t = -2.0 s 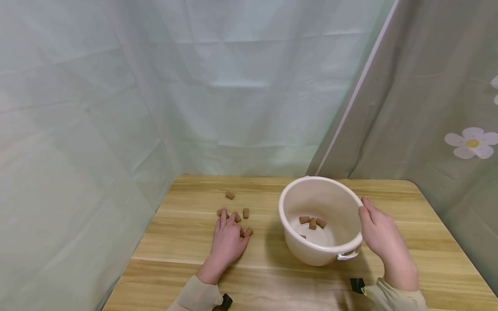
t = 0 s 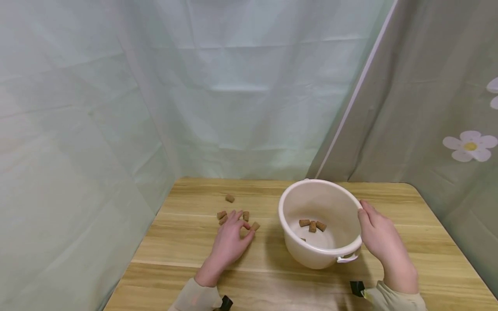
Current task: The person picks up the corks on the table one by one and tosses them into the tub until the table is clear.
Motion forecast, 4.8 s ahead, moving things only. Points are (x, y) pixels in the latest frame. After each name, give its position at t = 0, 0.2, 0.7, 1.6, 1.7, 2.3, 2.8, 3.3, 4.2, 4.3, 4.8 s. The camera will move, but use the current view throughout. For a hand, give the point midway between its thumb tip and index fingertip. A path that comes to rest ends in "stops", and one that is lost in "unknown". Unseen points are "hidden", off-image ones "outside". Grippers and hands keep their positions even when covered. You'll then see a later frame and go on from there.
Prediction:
brown cork: (255, 226) (258, 221) (263, 213) (278, 211) (279, 212) (288, 212) (295, 212) (300, 213) (303, 230) stops
left hand: (243, 233) (246, 228) (252, 220) (267, 219) (268, 220) (278, 220) (285, 219) stops

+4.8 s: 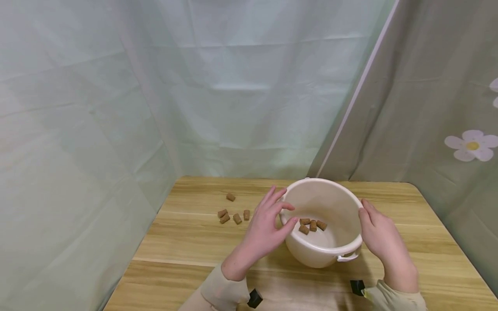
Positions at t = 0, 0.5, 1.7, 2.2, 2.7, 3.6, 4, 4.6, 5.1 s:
left hand: (287, 216) (281, 217) (231, 223) (214, 223) (215, 223) (216, 222) (216, 222) (216, 225) (216, 226)

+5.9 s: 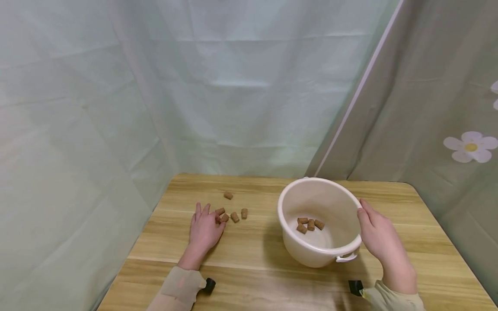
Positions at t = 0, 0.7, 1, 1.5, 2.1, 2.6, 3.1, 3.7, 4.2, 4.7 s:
brown cork: (224, 218) (222, 217) (224, 216) (227, 217) (234, 214) (242, 214) (250, 212) (254, 213) (264, 214) (274, 212)
left hand: (213, 225) (212, 223) (213, 223) (216, 223) (223, 221) (232, 222) (240, 221) (244, 221) (254, 221) (264, 220)

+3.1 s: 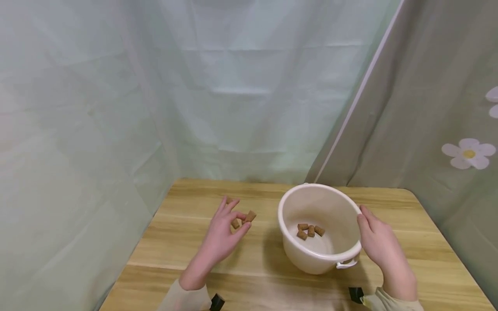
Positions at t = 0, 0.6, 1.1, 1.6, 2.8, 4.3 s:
brown cork: (250, 217) (254, 218) (264, 219) (274, 217) hidden (293, 233)
left hand: (240, 226) (244, 226) (254, 226) (264, 225) (292, 225) (275, 223)

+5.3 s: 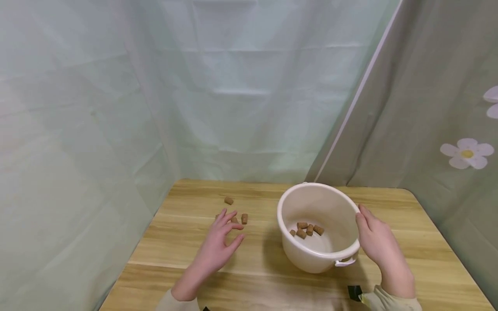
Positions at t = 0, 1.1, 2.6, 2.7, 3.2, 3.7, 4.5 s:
brown cork: (217, 217) (217, 217) (220, 215) (220, 215) (223, 214) (230, 213) (241, 212)
left hand: (235, 235) (209, 219) (209, 220) (209, 220) (212, 219) (220, 217) (232, 218)

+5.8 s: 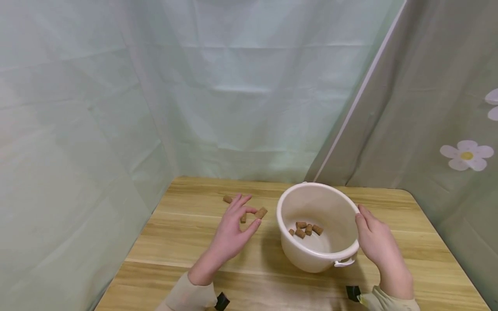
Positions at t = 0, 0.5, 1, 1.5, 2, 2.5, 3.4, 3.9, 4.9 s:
brown cork: (261, 213) (268, 214) (275, 213) (284, 212) (289, 213) (286, 218) (326, 242) stops
left hand: (251, 218) (258, 219) (265, 219) (273, 219) (278, 218) (281, 217) (278, 216) (276, 217) (239, 219)

